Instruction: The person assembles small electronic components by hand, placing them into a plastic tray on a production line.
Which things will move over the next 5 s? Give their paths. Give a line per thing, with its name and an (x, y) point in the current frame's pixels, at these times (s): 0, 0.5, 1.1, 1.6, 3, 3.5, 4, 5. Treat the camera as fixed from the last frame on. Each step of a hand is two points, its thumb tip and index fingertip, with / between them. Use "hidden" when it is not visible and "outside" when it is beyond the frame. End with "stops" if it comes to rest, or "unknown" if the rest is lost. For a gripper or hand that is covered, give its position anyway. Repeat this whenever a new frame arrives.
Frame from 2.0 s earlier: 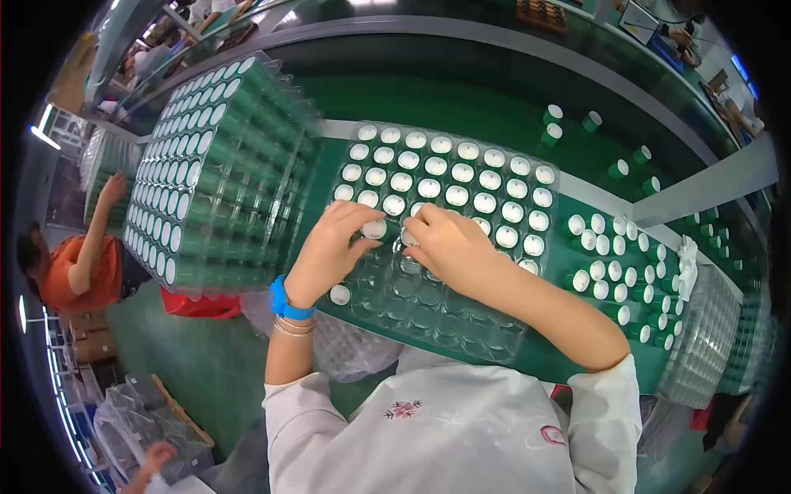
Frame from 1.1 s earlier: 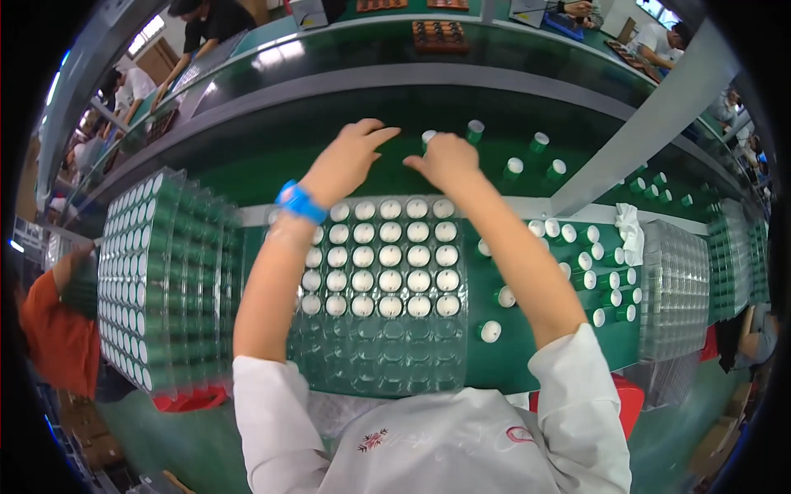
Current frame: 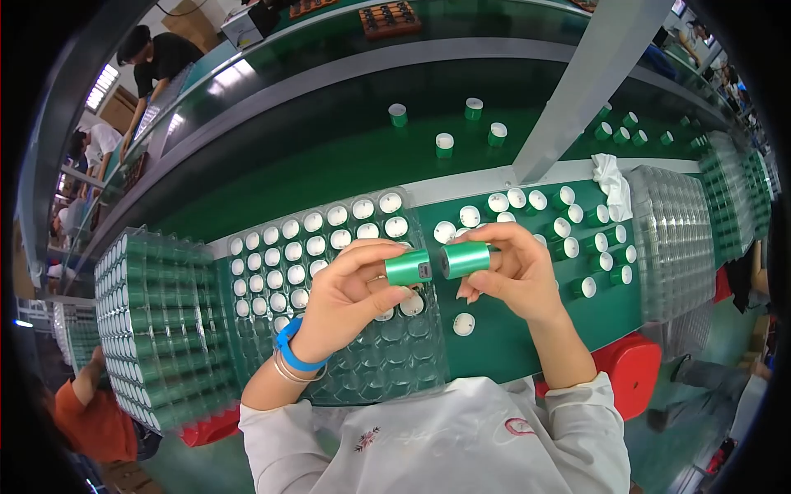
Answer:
green cylinder with white cap: (408, 268) (405, 269) (410, 270) (407, 269) (406, 266) (396, 258) (321, 300) (244, 326)
green cylinder with white cap: (466, 259) (464, 263) (472, 262) (462, 249) (456, 260) (459, 254) (415, 273) (266, 322)
left hand: (399, 293)/(402, 252) (399, 294)/(400, 246) (400, 299)/(405, 254) (398, 296)/(402, 251) (376, 267)/(407, 244) (395, 282)/(381, 225) (329, 315)/(319, 276) (246, 334)/(236, 306)
right hand: (476, 275)/(469, 239) (475, 285)/(470, 235) (467, 278)/(470, 242) (480, 252)/(463, 231) (488, 250)/(448, 239) (458, 279)/(465, 228) (434, 286)/(422, 254) (268, 324)/(264, 303)

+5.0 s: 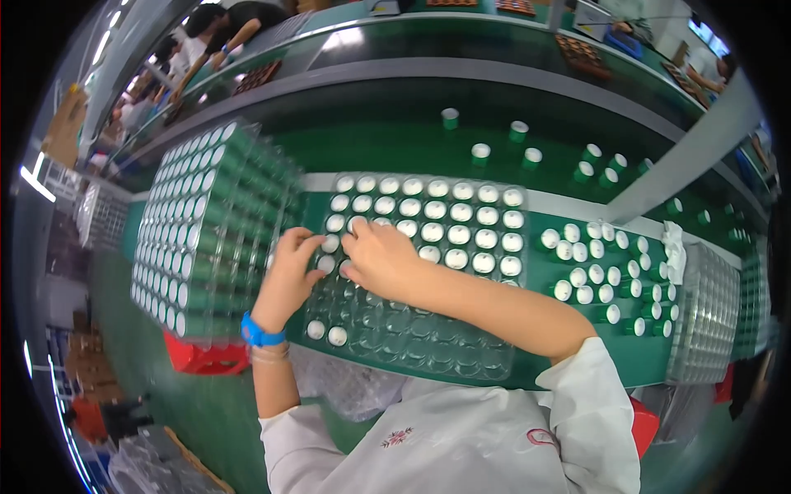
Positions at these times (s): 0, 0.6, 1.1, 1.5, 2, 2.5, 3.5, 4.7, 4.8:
green cylinder with grey cap: (450, 119) (450, 119) (433, 126) (426, 129) (618, 340) (620, 342) stops
green cylinder with white cap: (531, 158) hidden hidden hidden hidden (635, 346) (644, 349) stops
green cylinder with white cap: (518, 131) (518, 131) (564, 191) (599, 251) (631, 332) (635, 326) (652, 329) stops
green cylinder with white cap: (592, 153) (592, 153) (592, 153) (592, 153) (592, 153) (592, 153) (555, 192) (537, 323) (538, 323)
green cylinder with white cap: (583, 172) (583, 172) (583, 172) (583, 172) (583, 172) (583, 172) (561, 207) (540, 348) (540, 346)
left hand: (319, 273)/(323, 241) (460, 160)/(462, 142) (430, 136)/(434, 114) (425, 120)/(425, 114) (597, 346)/(613, 345) (591, 350)/(622, 339) (543, 208)/(548, 177) (495, 323)/(506, 313) (501, 326)/(508, 316)
right hand: (350, 270)/(355, 249) (503, 158)/(509, 125) (495, 148)/(495, 131) (605, 297)/(615, 266) (632, 342)/(645, 327) (622, 356)/(653, 334) (575, 225)/(582, 196) (551, 366)/(562, 325) (550, 365)/(560, 324)

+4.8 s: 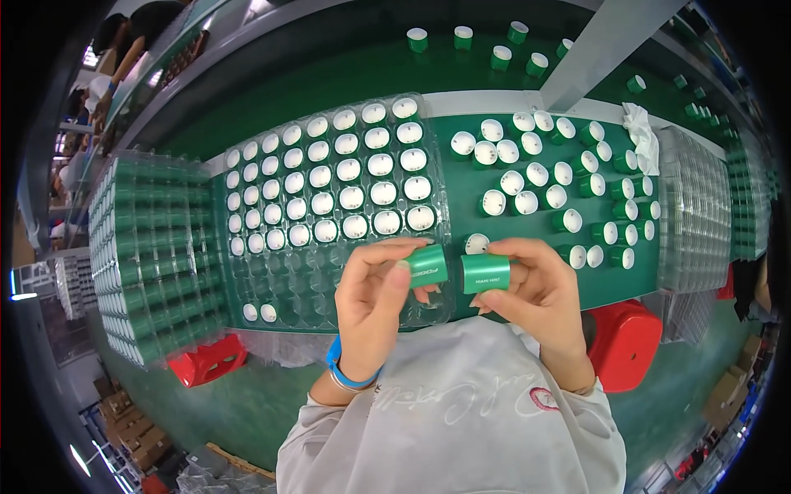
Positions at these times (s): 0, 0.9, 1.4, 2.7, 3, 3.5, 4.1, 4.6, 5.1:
green cylinder with white cap: (424, 266) (410, 266) (407, 266) (375, 281) (277, 300) (219, 283) (234, 270) stops
green cylinder with white cap: (486, 273) (489, 261) (484, 264) (443, 251) (341, 271) (253, 268) stops
green cylinder with white cap: (417, 40) (417, 40) (417, 40) (417, 40) (417, 40) (417, 40) (417, 40) (417, 40) (320, 67)
green cylinder with white cap: (462, 37) (462, 37) (462, 37) (462, 37) (462, 37) (462, 37) (462, 37) (414, 43) (359, 56)
left hand: (400, 269)/(410, 253) (401, 295)/(398, 255) (413, 293)/(398, 239) (396, 294)/(374, 261) (308, 304)/(282, 276) (247, 281)/(233, 258) (258, 277)/(248, 253) (276, 96)/(270, 63) (322, 76)/(316, 58)
right hand: (486, 303)/(490, 249) (492, 292)/(491, 246) (489, 291)/(489, 239) (451, 284)/(446, 249) (376, 285)/(354, 254) (276, 269)/(266, 258) (274, 267)/(262, 253) (363, 50)/(358, 35) (356, 62)/(364, 40)

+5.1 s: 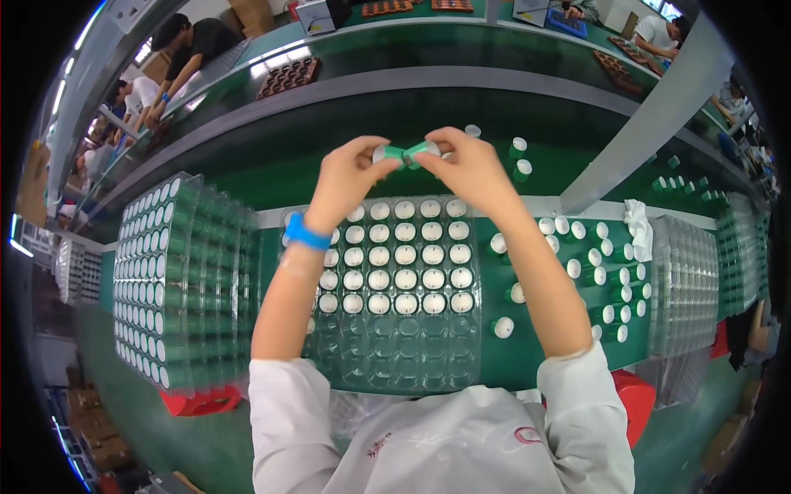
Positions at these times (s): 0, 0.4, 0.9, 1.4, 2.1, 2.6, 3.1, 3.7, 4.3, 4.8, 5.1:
green cylinder with white cap: (389, 156) (386, 318) (419, 331) (427, 337) (430, 340) (431, 339) (418, 333) (410, 340) (281, 352) (326, 325) (332, 322)
green cylinder with white cap: (423, 153) (451, 301) (481, 325) (480, 327) (480, 331) (485, 326) (476, 325) (462, 323) (361, 332) (355, 324) (353, 323)
left hand: (391, 165)/(386, 147) (386, 331)/(378, 296) (420, 350)/(404, 308) (425, 359)/(418, 324) (434, 359)/(421, 324) (397, 324)/(435, 310) (431, 354)/(408, 316) (426, 355)/(408, 324) (289, 364)/(271, 340) (330, 335)/(327, 313) (331, 341)/(329, 313)
right hand: (424, 160)/(430, 140) (467, 318)/(458, 274) (489, 343)/(490, 301) (489, 347)/(487, 311) (485, 349)/(487, 312) (511, 315)/(470, 308) (475, 345)/(482, 305) (459, 346)/(461, 308) (380, 345)/(358, 321) (370, 333)/(352, 319) (365, 332)/(356, 318)

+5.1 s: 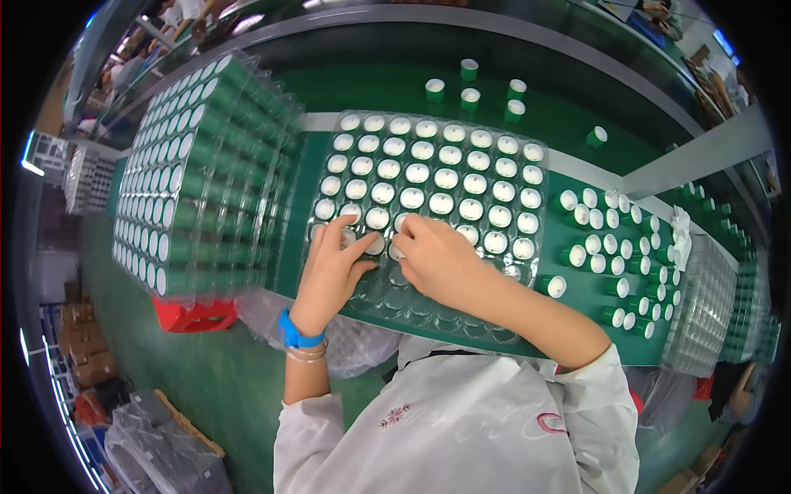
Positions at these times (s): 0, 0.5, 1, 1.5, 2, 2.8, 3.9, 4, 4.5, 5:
green cylinder with white cap: (435, 90) (417, 93) (432, 219) (444, 255) (460, 268) (469, 265) (448, 269) (410, 260) (425, 258) (431, 257)
green cylinder with white cap: (470, 100) (481, 142) (496, 224) (510, 267) (522, 270) (522, 266) (520, 273) (516, 272) (462, 265) (460, 263)
left hand: (366, 265)/(372, 233) (419, 102)/(430, 75) (448, 238)/(445, 184) (460, 268)/(460, 223) (472, 288)/(475, 249) (449, 259)/(488, 246) (440, 290)/(447, 249) (412, 283)/(416, 244) (412, 273)/(432, 247) (407, 201)/(418, 164)
right hand: (408, 262)/(402, 243) (449, 112)/(452, 95) (528, 243)/(526, 199) (532, 284)/(542, 235) (534, 293)/(546, 251) (565, 265)/(518, 256) (515, 290)/(527, 258) (511, 289)/(519, 256) (460, 284)/(468, 253) (466, 223)/(474, 197)

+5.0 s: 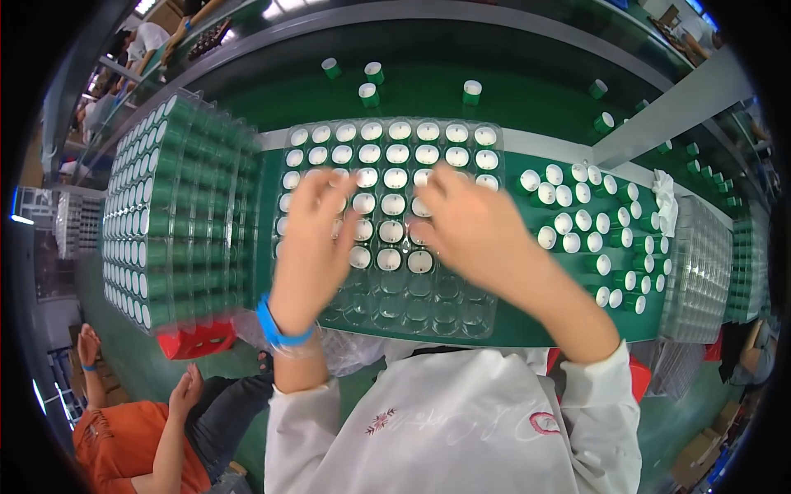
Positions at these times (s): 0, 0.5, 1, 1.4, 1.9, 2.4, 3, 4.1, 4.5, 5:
green cylinder with grey cap: (330, 68) (326, 80) (324, 78) (540, 109) (547, 152) stops
green cylinder with white cap: (373, 73) (352, 79) (339, 84) (550, 122) (562, 148) stops
green cylinder with white cap: (471, 93) (471, 93) (471, 93) (471, 93) (471, 93) (496, 149) (529, 250) (490, 267) (499, 276) (506, 273)
green cylinder with white cap: (604, 122) (604, 122) (604, 122) (604, 122) (604, 122) (603, 174) (588, 265) (553, 278) stops
left hand: (357, 211)/(361, 172) (322, 95)/(324, 69) (322, 91)/(324, 75) (517, 127)/(524, 105) (530, 166)/(532, 144) (430, 99)/(430, 73) (508, 269)/(518, 215) (479, 297)/(478, 248) (485, 297)/(481, 245) (490, 295)/(485, 246)
right hand: (424, 224)/(428, 196) (354, 93)/(339, 87) (351, 105)/(339, 105) (549, 133)/(535, 122) (553, 167)/(540, 144) (572, 123)/(566, 106) (577, 293)/(594, 244) (550, 308)/(561, 263) (549, 306)/(556, 254) (549, 303)/(560, 260)

